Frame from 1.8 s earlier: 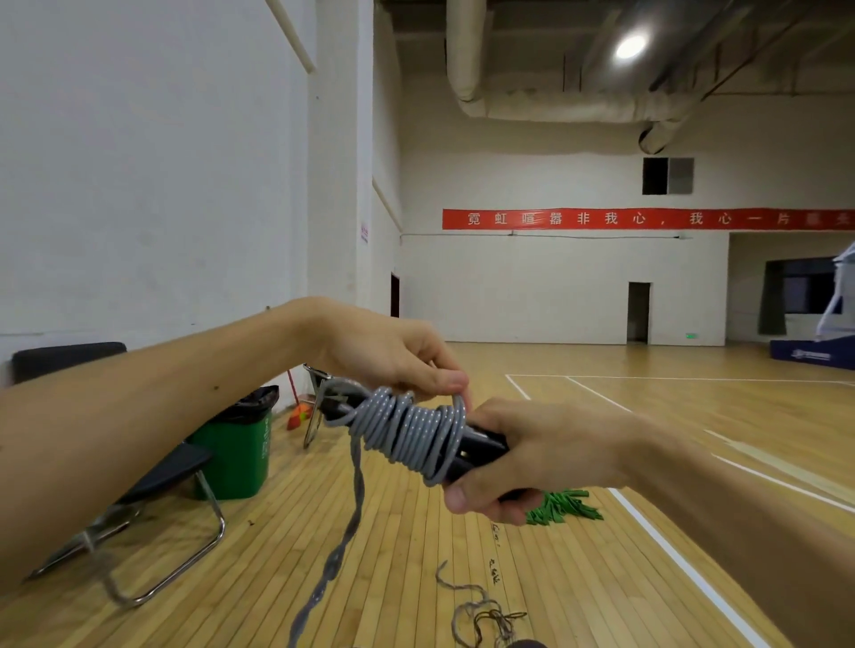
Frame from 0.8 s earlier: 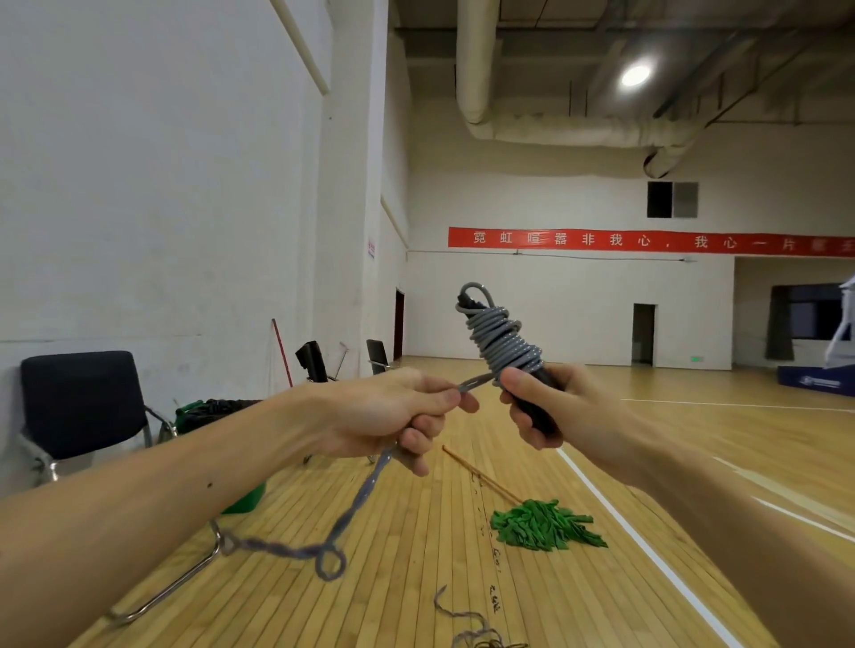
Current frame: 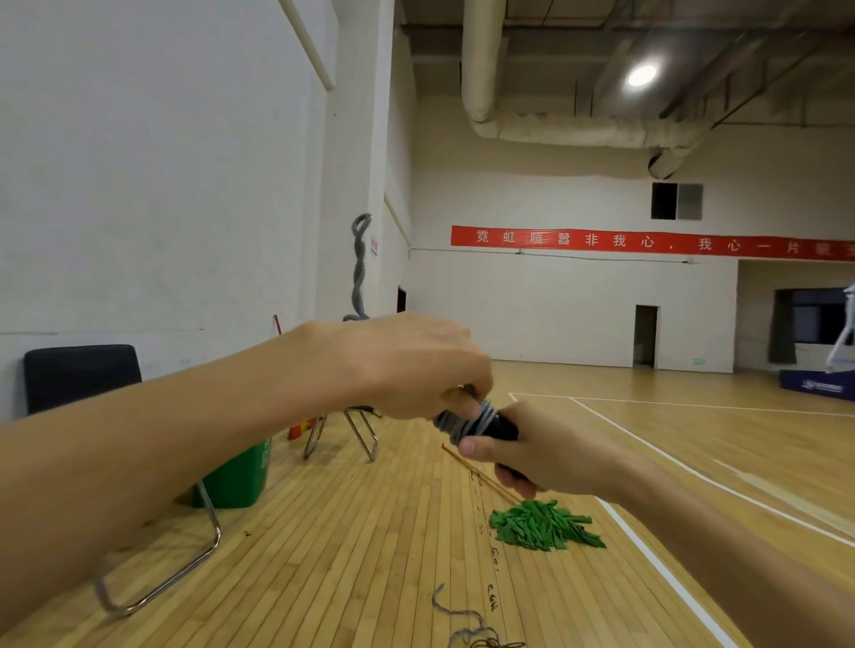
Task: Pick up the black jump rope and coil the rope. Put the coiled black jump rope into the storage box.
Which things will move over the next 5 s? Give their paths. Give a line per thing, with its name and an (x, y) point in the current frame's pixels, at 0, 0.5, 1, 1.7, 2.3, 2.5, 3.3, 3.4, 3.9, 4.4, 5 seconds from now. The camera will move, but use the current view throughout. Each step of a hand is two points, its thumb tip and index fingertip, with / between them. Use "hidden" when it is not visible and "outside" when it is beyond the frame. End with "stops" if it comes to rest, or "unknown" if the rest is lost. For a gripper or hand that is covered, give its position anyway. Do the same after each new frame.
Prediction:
gray jump rope with black handles: (470, 421) (451, 441) (452, 371) (489, 358) (466, 408) (443, 444) (401, 443) (384, 465) outside outside outside
left hand: (482, 397)/(462, 405) (512, 410)/(500, 407) (465, 368)/(452, 387) (478, 397)/(472, 412) (470, 387)/(480, 354) (465, 433)/(471, 384) (384, 451)/(407, 451) (373, 453)/(394, 474) outside outside outside
right hand: (459, 437)/(494, 463) (447, 446)/(496, 479) (466, 368)/(469, 431) (505, 354)/(486, 396) (462, 391)/(468, 435) (452, 427)/(472, 476) (418, 430)/(402, 467) (394, 460)/(379, 496) outside outside outside

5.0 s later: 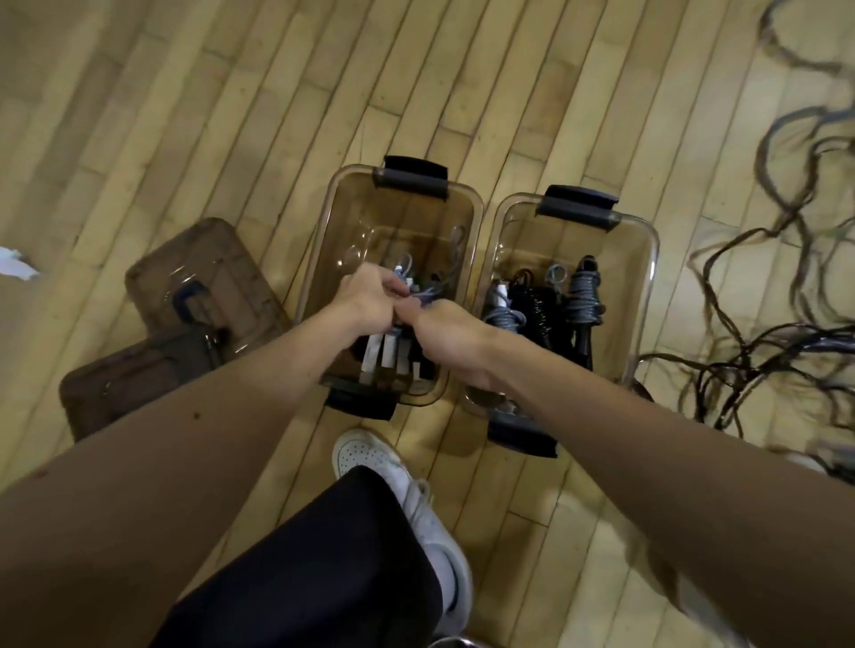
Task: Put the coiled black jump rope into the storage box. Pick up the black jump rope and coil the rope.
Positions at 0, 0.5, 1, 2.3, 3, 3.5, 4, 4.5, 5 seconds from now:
gray jump rope with black handles: (421, 305) (435, 329) stops
black jump rope: (683, 436) (683, 436) (705, 444) hidden hidden hidden hidden hidden hidden
left hand: (402, 295)/(409, 295) (748, 406)/(746, 413) (704, 446)/(700, 427) unknown
right hand: (398, 303)/(379, 319) (811, 409)/(788, 418) (732, 438)/(738, 429) unknown

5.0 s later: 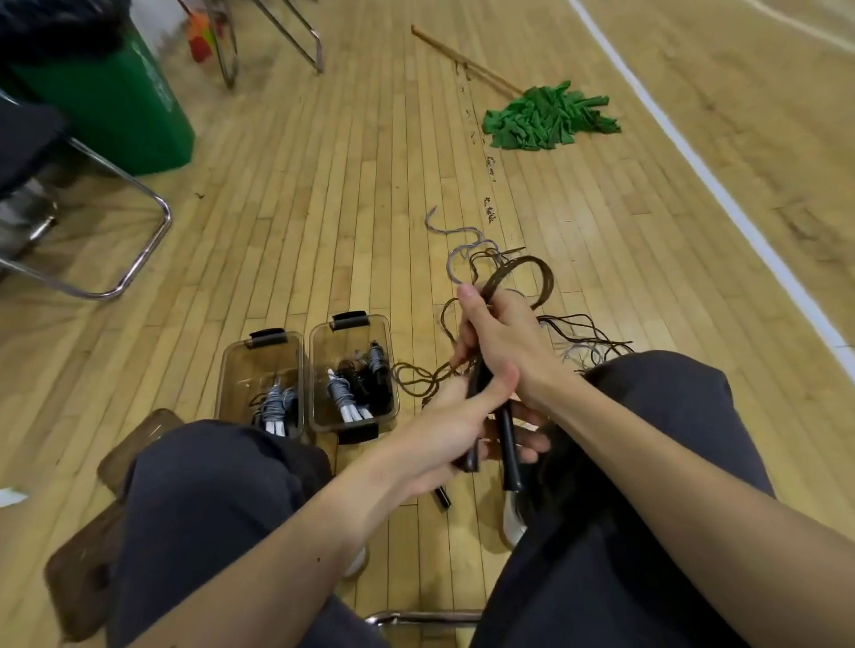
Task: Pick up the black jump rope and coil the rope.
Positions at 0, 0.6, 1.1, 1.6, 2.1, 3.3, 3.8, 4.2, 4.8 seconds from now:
black jump rope: (489, 394) (458, 377) (460, 361) (444, 385) (430, 356) (472, 368) (447, 451) (441, 446) (456, 364)
left hand: (518, 365)/(526, 385) (440, 323)/(454, 335) (406, 320)/(426, 308) (420, 309)/(420, 349) (387, 290)/(436, 342) (422, 398)/(438, 382) (455, 414)/(464, 420) (453, 408)/(465, 411) (427, 345)/(454, 387)
right hand: (460, 284)/(466, 328) (437, 327)/(408, 374) (424, 356)/(422, 373) (412, 389)/(405, 411) (421, 359)/(432, 400) (463, 378)/(481, 397) (441, 477)/(484, 478) (431, 437)/(487, 471) (461, 348)/(475, 403)

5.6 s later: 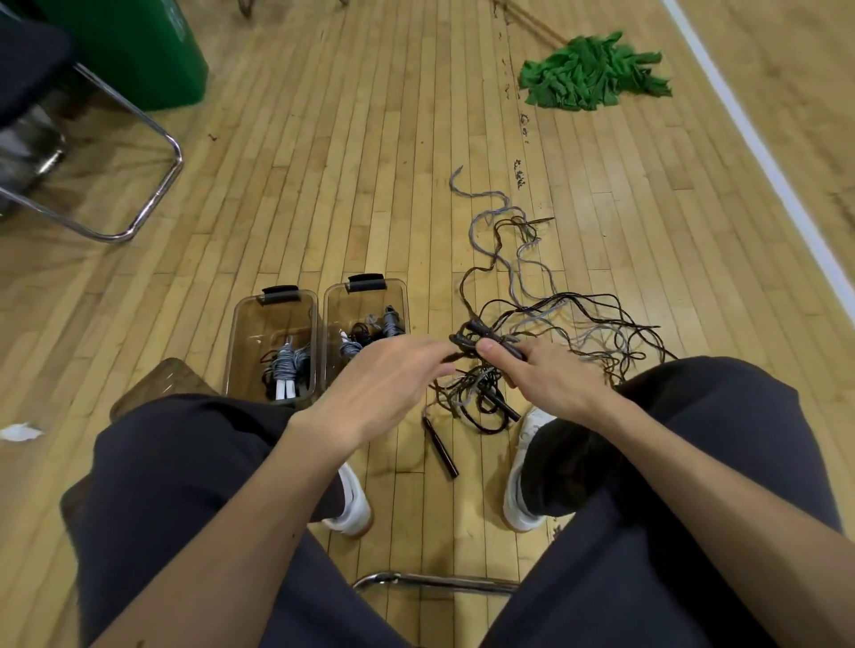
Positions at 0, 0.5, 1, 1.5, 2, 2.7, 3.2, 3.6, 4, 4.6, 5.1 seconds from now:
black jump rope: (484, 346) (472, 414) (464, 426) (467, 394) (480, 352) (513, 327) (493, 388) (483, 430) (483, 432) (477, 436) (481, 350)
left hand: (460, 361)/(466, 342) (472, 387)/(478, 389) (475, 391)/(488, 388) (487, 362)/(497, 381) (486, 356)/(491, 364) (493, 370)/(468, 397) (478, 399)/(468, 394) (489, 412)/(484, 412) (492, 405)/(495, 408) (504, 403)/(503, 408) (479, 341)/(508, 354)
right hand: (477, 339)/(514, 380) (467, 400)/(518, 435) (472, 425)/(514, 448) (480, 395)/(503, 431) (503, 350)/(505, 401) (496, 359)/(516, 360) (480, 416)/(506, 420) (476, 461)/(504, 457) (478, 456)/(514, 459) (475, 465)/(521, 462) (472, 393)/(478, 398)

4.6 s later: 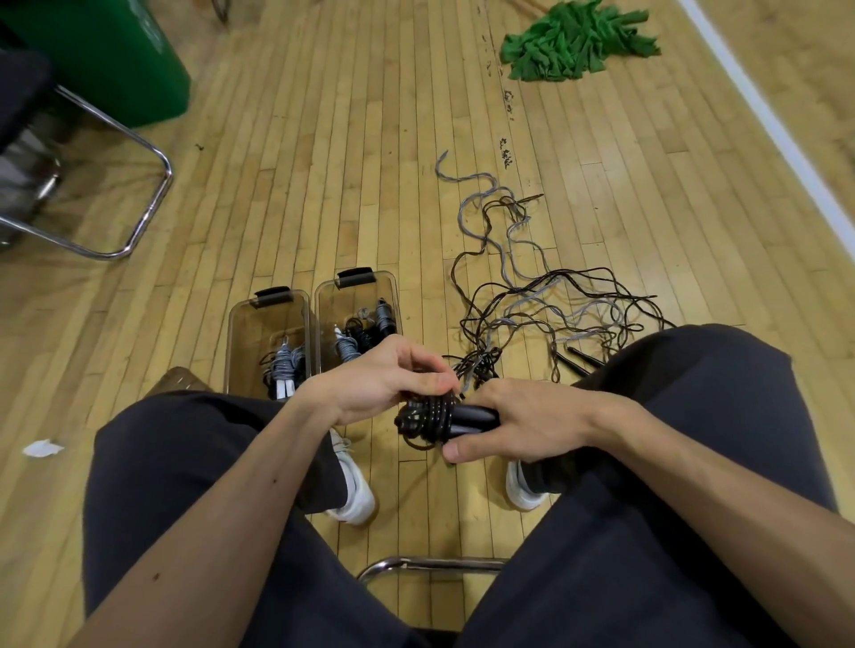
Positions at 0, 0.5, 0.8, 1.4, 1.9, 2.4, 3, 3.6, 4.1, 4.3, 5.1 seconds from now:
black jump rope: (441, 420) (443, 335) (463, 306) (476, 295) (460, 362) (453, 423) (436, 435) (432, 356) (456, 302) (467, 303) (466, 374)
left hand: (466, 385)/(466, 390) (443, 325)/(470, 337) (452, 328)/(478, 344) (453, 331)/(432, 368) (445, 374)/(441, 374) (471, 413)/(462, 397) (472, 410)/(464, 397) (453, 322)/(465, 357) (445, 329)/(464, 348) (451, 325)/(458, 364) (446, 377)/(435, 375)
right hand: (440, 448)/(487, 442) (433, 377)/(445, 382) (445, 353)/(455, 358) (463, 331)/(486, 337) (446, 388)/(474, 391) (459, 454)/(487, 450) (453, 471)/(477, 462) (439, 403)/(456, 406) (451, 346)/(458, 354) (465, 333)/(471, 346) (462, 393)/(480, 406)

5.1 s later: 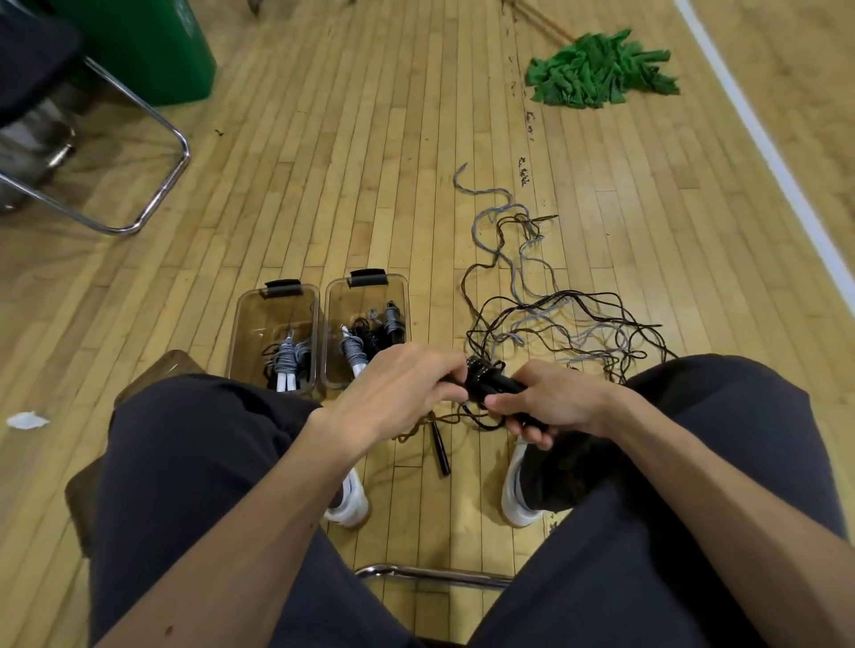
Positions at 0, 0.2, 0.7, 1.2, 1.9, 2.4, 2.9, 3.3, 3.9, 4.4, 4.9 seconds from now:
black jump rope: (490, 383) (493, 406) (460, 449) (459, 402) (503, 321) (495, 338) (494, 398) (476, 445) (461, 421) (465, 362) (492, 315)
left hand: (471, 384)/(459, 382) (482, 393)/(473, 391) (487, 421)/(489, 401) (496, 369)/(495, 385) (492, 363)/(503, 378) (469, 367)/(462, 388) (481, 389)/(466, 382) (505, 407)/(490, 405) (498, 379)/(492, 399) (472, 350)/(485, 360) (491, 347)/(509, 377)
right hand: (483, 402)/(501, 416) (483, 422)/(503, 432) (480, 475)/(512, 485) (474, 439)/(487, 453) (498, 349)/(503, 365) (496, 360)/(500, 367) (494, 418)/(510, 428) (496, 467)/(520, 470) (482, 447)/(501, 452) (482, 400)/(483, 406) (495, 346)/(499, 357)

